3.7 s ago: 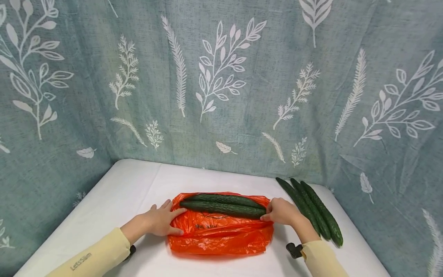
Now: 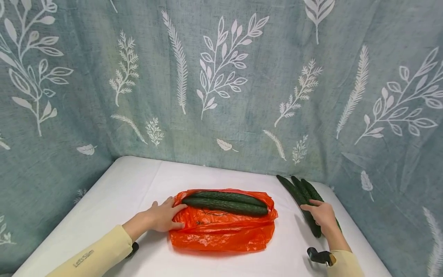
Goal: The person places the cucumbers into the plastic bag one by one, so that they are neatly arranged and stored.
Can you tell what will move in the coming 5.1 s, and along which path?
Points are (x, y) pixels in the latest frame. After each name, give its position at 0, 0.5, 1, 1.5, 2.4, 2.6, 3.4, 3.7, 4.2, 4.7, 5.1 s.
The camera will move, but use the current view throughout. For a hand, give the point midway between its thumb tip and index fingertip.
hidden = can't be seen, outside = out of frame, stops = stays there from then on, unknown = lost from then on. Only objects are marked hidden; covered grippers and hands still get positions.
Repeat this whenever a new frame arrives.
long dark green cucumber: (302, 202) (303, 202) (302, 203) (298, 205) (291, 207) (291, 207) (292, 208) (292, 203) (292, 196) (284, 192) (277, 190)
right hand: (307, 201) (309, 203) (307, 204) (304, 203) (295, 207) (295, 207) (296, 207) (297, 203) (297, 197) (291, 193) (284, 191)

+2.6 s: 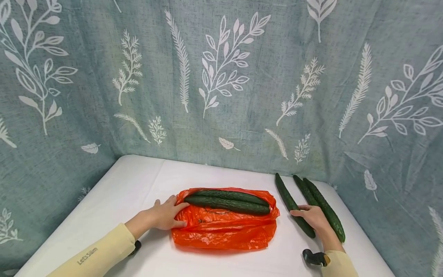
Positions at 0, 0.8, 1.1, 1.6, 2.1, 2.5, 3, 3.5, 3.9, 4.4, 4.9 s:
long dark green cucumber: (293, 205) (294, 206) (294, 202) (295, 196) (286, 190) (278, 188) (262, 188) (243, 197) (228, 204) (225, 208) (224, 208)
right hand: (296, 206) (298, 206) (299, 202) (299, 195) (293, 192) (286, 190) (275, 192) (260, 199) (250, 203) (243, 206) (237, 206)

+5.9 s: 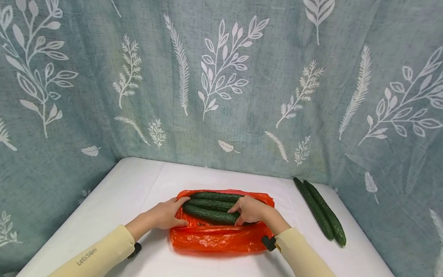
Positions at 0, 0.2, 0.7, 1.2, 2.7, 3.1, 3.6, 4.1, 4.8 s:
right hand: (235, 216) (236, 216) (252, 216) (261, 219) (280, 208) (295, 203) (311, 203) (324, 212) (323, 214)

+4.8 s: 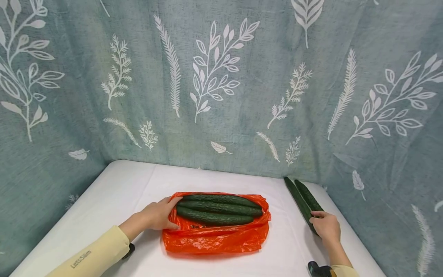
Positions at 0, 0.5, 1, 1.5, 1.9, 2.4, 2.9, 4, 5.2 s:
long dark green cucumber: (303, 205) (296, 205) (296, 205) (296, 205) (295, 205) (295, 205) (293, 202) (272, 191) (226, 199)
right hand: (314, 213) (309, 211) (305, 214) (303, 212) (303, 213) (305, 211) (303, 207) (288, 199) (251, 197)

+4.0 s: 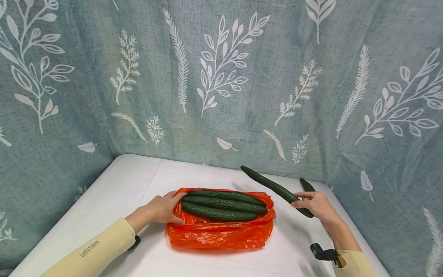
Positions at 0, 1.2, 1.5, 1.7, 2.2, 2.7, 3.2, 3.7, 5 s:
long dark green cucumber: (278, 189) (231, 196) (227, 196) stops
right hand: (293, 197) (256, 195) (252, 195) (252, 195) (251, 197) (251, 195) (264, 190) (295, 188) (332, 203)

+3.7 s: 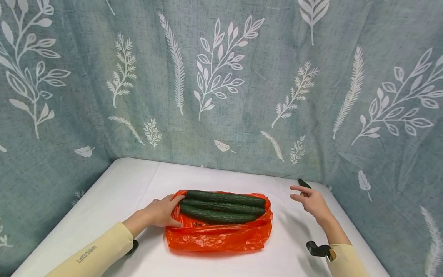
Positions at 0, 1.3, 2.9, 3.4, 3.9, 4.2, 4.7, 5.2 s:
long dark green cucumber: (304, 183) (304, 183) hidden hidden hidden (310, 209) (306, 208) (296, 206)
right hand: (293, 188) (330, 203) unknown

